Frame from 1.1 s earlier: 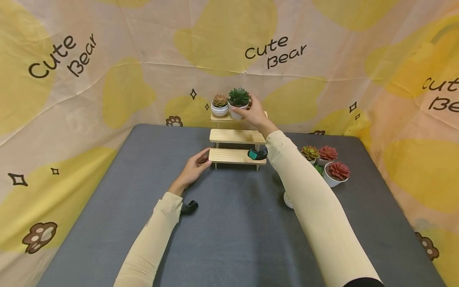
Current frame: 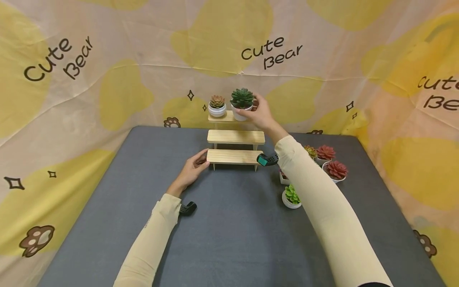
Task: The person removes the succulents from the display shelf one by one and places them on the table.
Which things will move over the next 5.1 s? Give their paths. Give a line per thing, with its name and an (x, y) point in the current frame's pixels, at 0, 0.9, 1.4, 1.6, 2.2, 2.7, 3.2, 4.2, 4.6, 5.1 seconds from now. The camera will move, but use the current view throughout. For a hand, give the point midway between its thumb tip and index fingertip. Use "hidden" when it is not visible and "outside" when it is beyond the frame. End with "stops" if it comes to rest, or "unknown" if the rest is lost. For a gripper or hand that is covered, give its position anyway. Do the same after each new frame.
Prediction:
dark green succulent in white pot: (242, 104) (259, 112) (269, 119) (272, 123) (286, 138) (296, 148) (308, 158) (324, 178) (326, 187) (324, 195)
right hand: (238, 102) (255, 111) (265, 119) (268, 124) (281, 138) (293, 147) (306, 158) (321, 178) (325, 187) (323, 195)

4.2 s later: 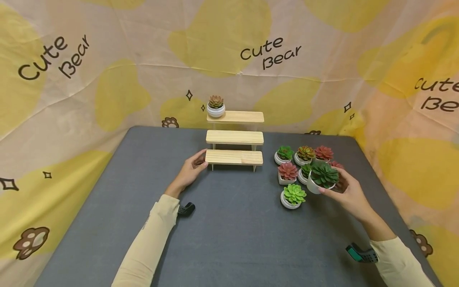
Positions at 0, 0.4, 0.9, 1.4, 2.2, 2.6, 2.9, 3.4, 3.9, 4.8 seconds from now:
dark green succulent in white pot: (323, 179) (324, 186) (322, 195) (322, 195) (319, 194) stops
right hand: (320, 179) (323, 188) (322, 196) (320, 197) (320, 196) (321, 196) (327, 188) (321, 171) (308, 155) (268, 137)

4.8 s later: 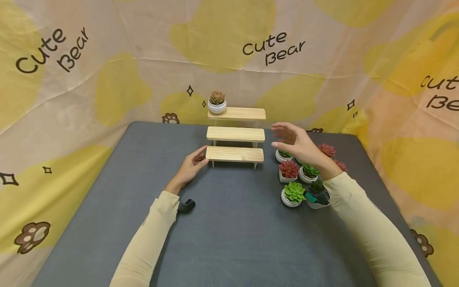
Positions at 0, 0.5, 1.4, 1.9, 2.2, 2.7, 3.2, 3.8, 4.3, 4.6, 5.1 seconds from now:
orange-brown succulent in ribbed white pot: (217, 102) (217, 102) (217, 102) (217, 103) (217, 103) (219, 103) (226, 102) (243, 109) (255, 114) (263, 120) (277, 127)
right hand: (270, 135) (253, 123) (226, 103) (216, 100) (215, 102) (217, 104) (223, 103) (240, 109) (252, 115) (261, 120) (275, 127)

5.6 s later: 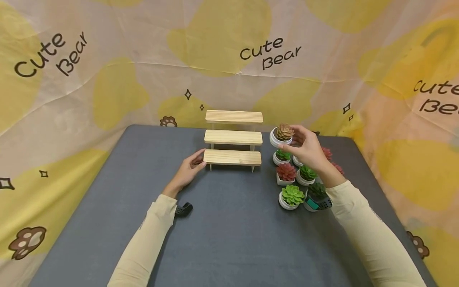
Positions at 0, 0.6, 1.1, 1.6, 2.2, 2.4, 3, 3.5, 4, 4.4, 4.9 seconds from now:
orange-brown succulent in ribbed white pot: (282, 136) (292, 141) (299, 144) (306, 146) (317, 155) (321, 158) (333, 171) (346, 182) (350, 191) (345, 196) (342, 199)
right hand: (280, 136) (291, 142) (298, 146) (306, 149) (317, 158) (321, 162) (335, 174) (348, 186) (352, 194) (347, 200) (343, 202)

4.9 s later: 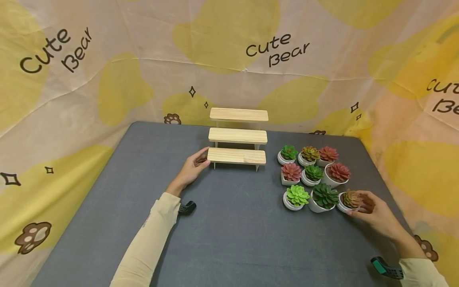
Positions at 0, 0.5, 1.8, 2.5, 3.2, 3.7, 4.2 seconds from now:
right hand: (350, 203) (348, 205) (357, 188) (348, 173) (324, 159) (303, 152) (285, 147)

